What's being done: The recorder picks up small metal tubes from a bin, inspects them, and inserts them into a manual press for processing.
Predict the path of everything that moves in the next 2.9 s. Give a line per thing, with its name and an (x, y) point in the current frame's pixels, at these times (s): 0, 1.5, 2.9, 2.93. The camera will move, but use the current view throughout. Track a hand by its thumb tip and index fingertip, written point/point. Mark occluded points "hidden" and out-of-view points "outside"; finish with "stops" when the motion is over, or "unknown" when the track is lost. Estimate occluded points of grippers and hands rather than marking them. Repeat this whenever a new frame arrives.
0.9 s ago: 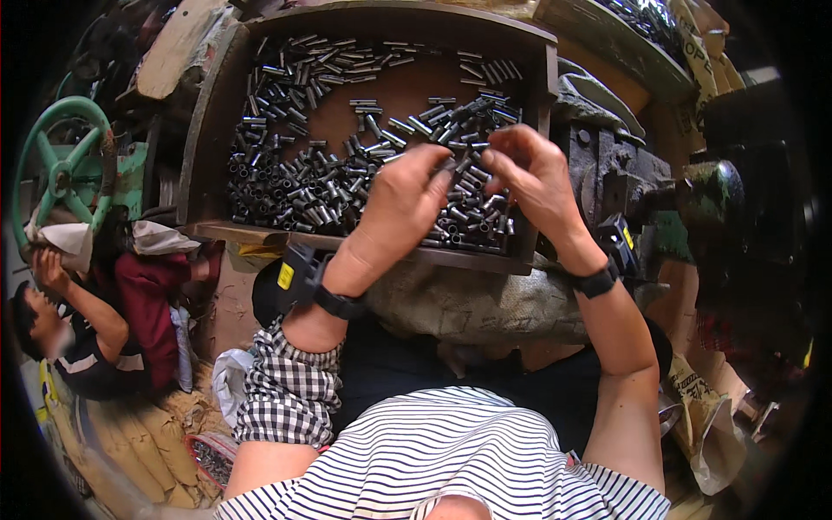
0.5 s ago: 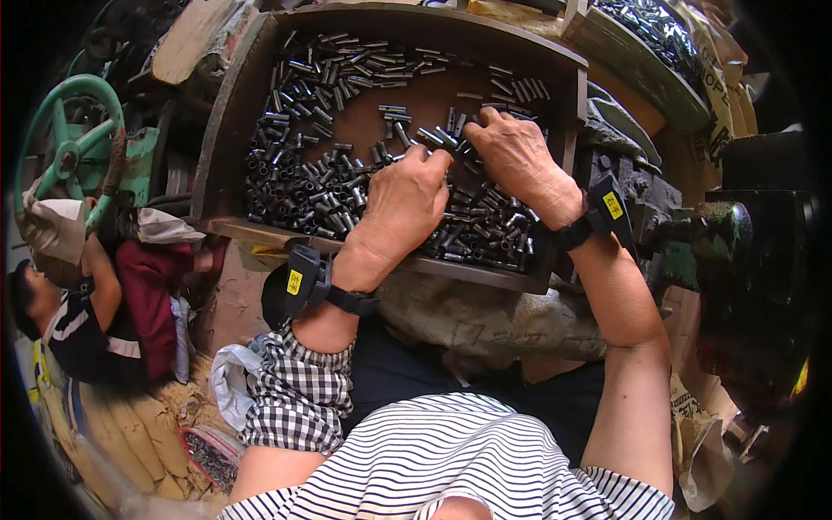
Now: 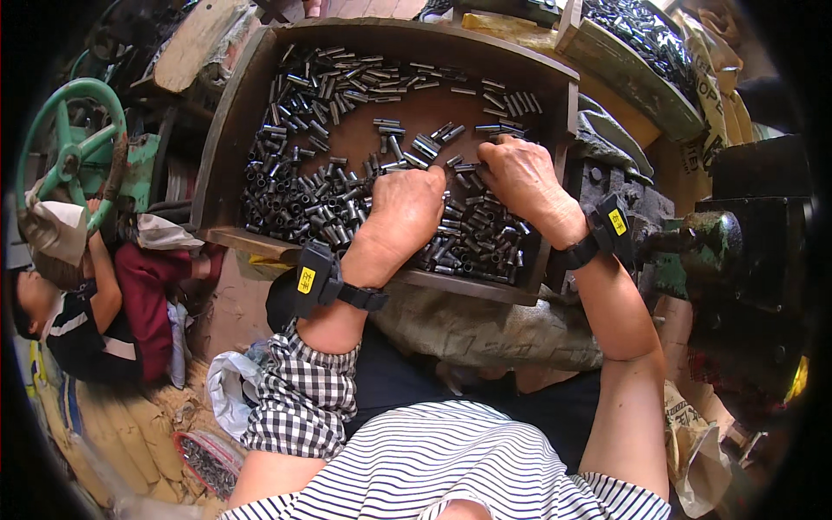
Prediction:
left hand: (432, 198)/(424, 190) (509, 225)/(514, 218) (505, 220)/(507, 223) (505, 220)/(507, 224)
right hand: (492, 169)/(493, 163) (550, 235)/(552, 230) (541, 244)/(546, 237) (542, 244)/(547, 236)

